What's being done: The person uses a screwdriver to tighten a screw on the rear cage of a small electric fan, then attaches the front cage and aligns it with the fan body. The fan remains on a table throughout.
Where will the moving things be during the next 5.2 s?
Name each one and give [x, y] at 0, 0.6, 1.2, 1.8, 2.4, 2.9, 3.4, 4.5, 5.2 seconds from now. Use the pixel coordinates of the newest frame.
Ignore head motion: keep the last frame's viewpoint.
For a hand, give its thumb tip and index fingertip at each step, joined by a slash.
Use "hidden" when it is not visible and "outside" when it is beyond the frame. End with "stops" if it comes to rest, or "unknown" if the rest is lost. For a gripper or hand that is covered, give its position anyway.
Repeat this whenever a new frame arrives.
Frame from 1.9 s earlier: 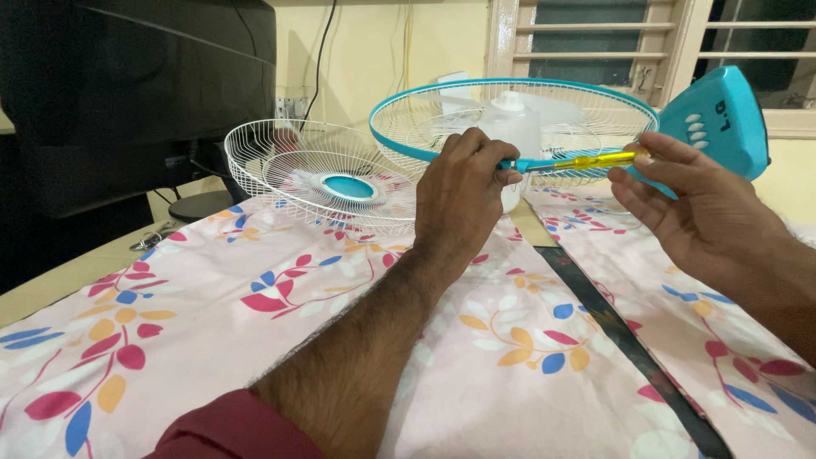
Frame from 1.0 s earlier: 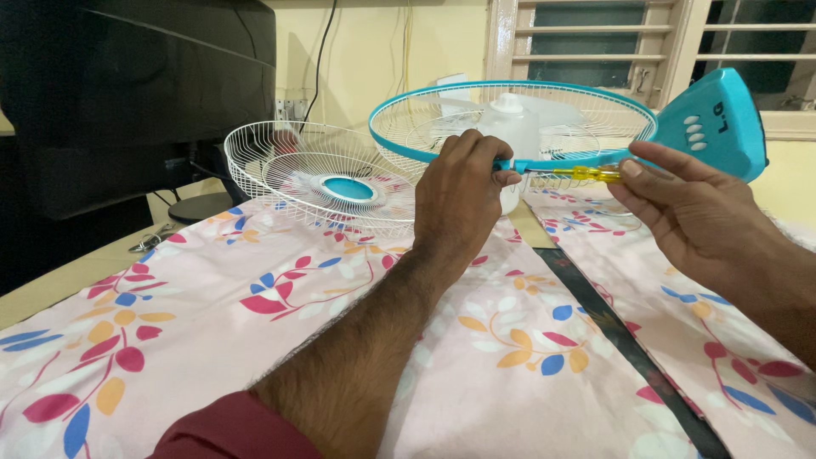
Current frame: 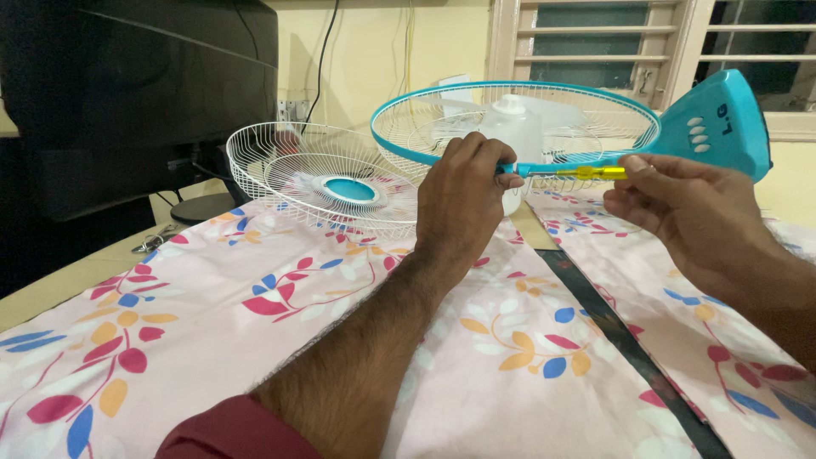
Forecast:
right hand: [639, 169]/[629, 172] [638, 161]/[628, 164] [644, 170]/[631, 158] [640, 166]/[627, 183] [651, 171]/[629, 159] [646, 175]/[636, 153] [652, 159]/[630, 189] [645, 180]/[639, 166] [641, 175]/[634, 178]

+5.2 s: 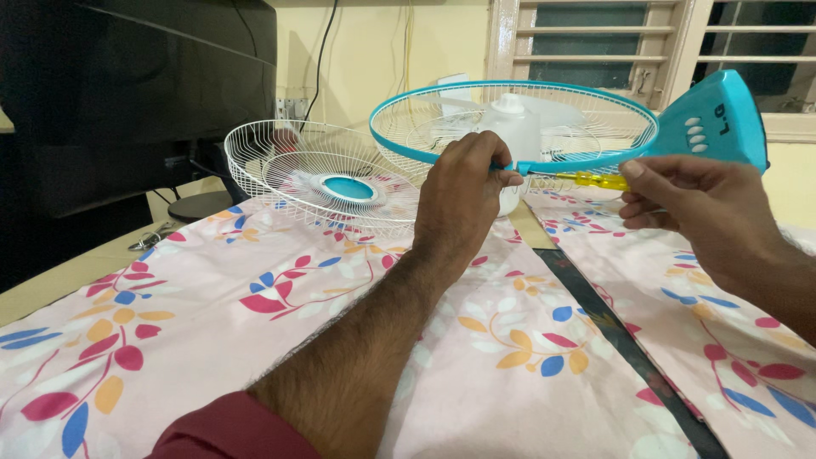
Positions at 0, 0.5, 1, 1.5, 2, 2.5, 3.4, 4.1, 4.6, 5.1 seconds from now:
left hand: [519, 174]/[501, 167] [518, 176]/[495, 168] [516, 175]/[496, 169] [518, 175]/[504, 157] [517, 177]/[506, 163] [512, 174]/[507, 161] [519, 178]/[508, 164] [521, 178]/[509, 166] [518, 181]/[519, 160] [519, 188]/[515, 169]
right hand: [638, 174]/[631, 177] [643, 178]/[624, 163] [639, 167]/[626, 211] [642, 163]/[627, 199] [644, 172]/[630, 160] [646, 158]/[626, 199] [643, 171]/[626, 162] [660, 146]/[633, 215] [646, 159]/[624, 193] [640, 170]/[623, 169]

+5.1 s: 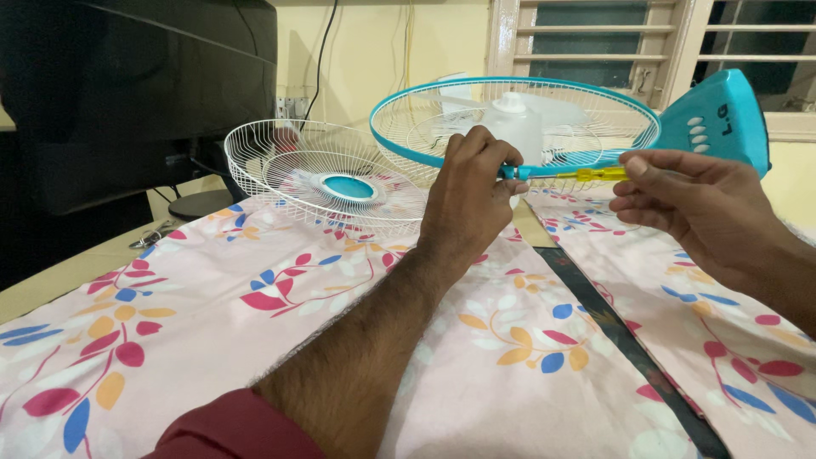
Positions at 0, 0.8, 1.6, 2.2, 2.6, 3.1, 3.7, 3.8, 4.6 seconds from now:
right hand: [643, 168]/[625, 167] [646, 175]/[632, 170] [651, 180]/[632, 165] [644, 180]/[627, 158] [659, 160]/[630, 169] stops

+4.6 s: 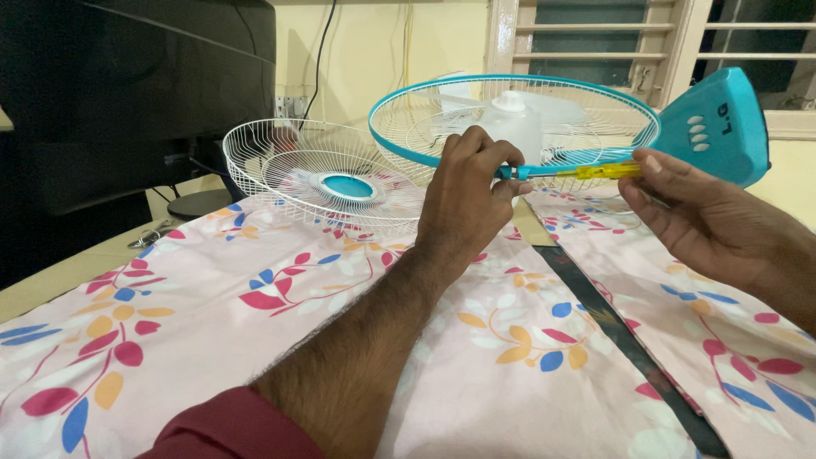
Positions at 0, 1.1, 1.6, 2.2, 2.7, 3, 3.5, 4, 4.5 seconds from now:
yellow screwdriver: [594, 172] [595, 177] [657, 224] [669, 242] [660, 233] [674, 193] [625, 162] [602, 175] [596, 174]
left hand: [526, 189]/[519, 169] [528, 191]/[521, 169] [526, 200]/[517, 177] [517, 199]/[517, 180] [517, 188]/[514, 176] [519, 187]/[516, 172] [515, 181]/[513, 164] [504, 182]/[512, 165] [525, 186]/[515, 161]
right hand: [652, 158]/[634, 162] [653, 160]/[636, 168] [672, 183]/[649, 181] [642, 172]/[632, 182] [655, 190]/[639, 174] [688, 159]/[674, 161] [665, 156]/[649, 153] [646, 175]/[628, 170] [637, 175]/[626, 167]

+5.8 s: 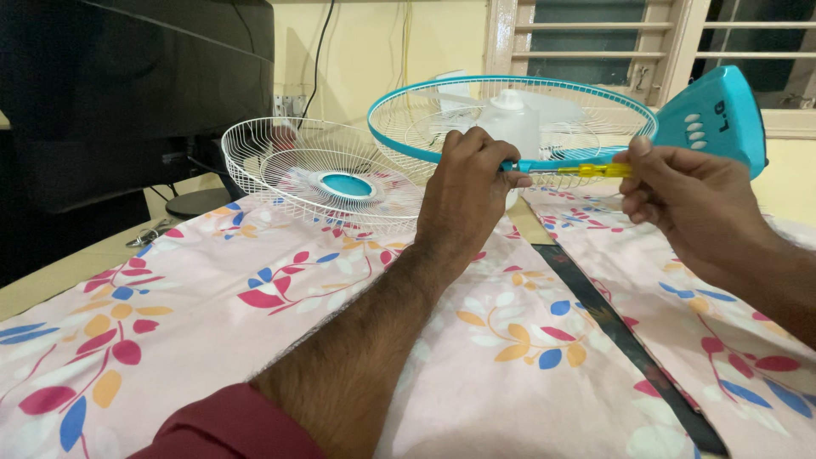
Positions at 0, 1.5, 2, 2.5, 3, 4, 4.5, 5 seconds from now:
right hand: [643, 148]/[619, 167] [647, 151]/[625, 191] [644, 155]/[630, 157] [657, 148]/[635, 194] [652, 146]/[640, 157] [664, 139]/[637, 192] [649, 157]/[640, 152] [651, 149]/[637, 181]

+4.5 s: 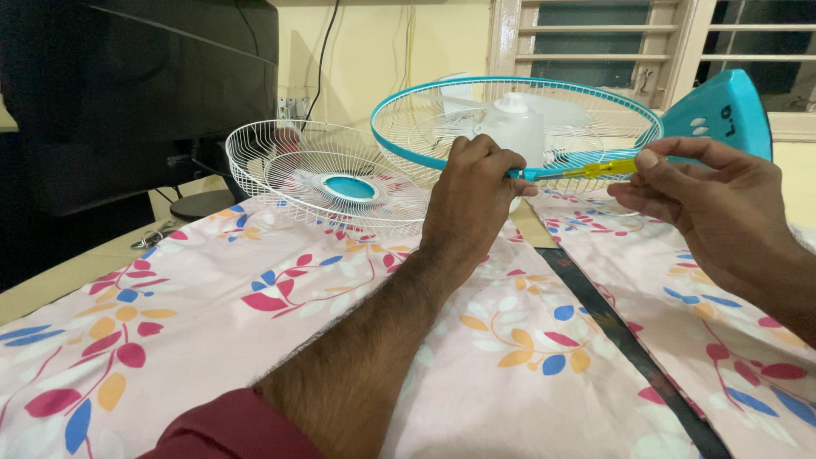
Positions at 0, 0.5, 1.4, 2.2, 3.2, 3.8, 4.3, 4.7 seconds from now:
yellow screwdriver: [600, 168] [599, 170] [602, 175] [602, 175] [600, 172] [602, 182] [601, 177] [551, 260]
right hand: [654, 161]/[645, 156] [656, 153]/[642, 185] [665, 143]/[641, 199] [652, 156]/[630, 193] [656, 166]/[632, 163] [648, 171]/[665, 211] [657, 162]/[661, 171] [613, 203]/[613, 198]

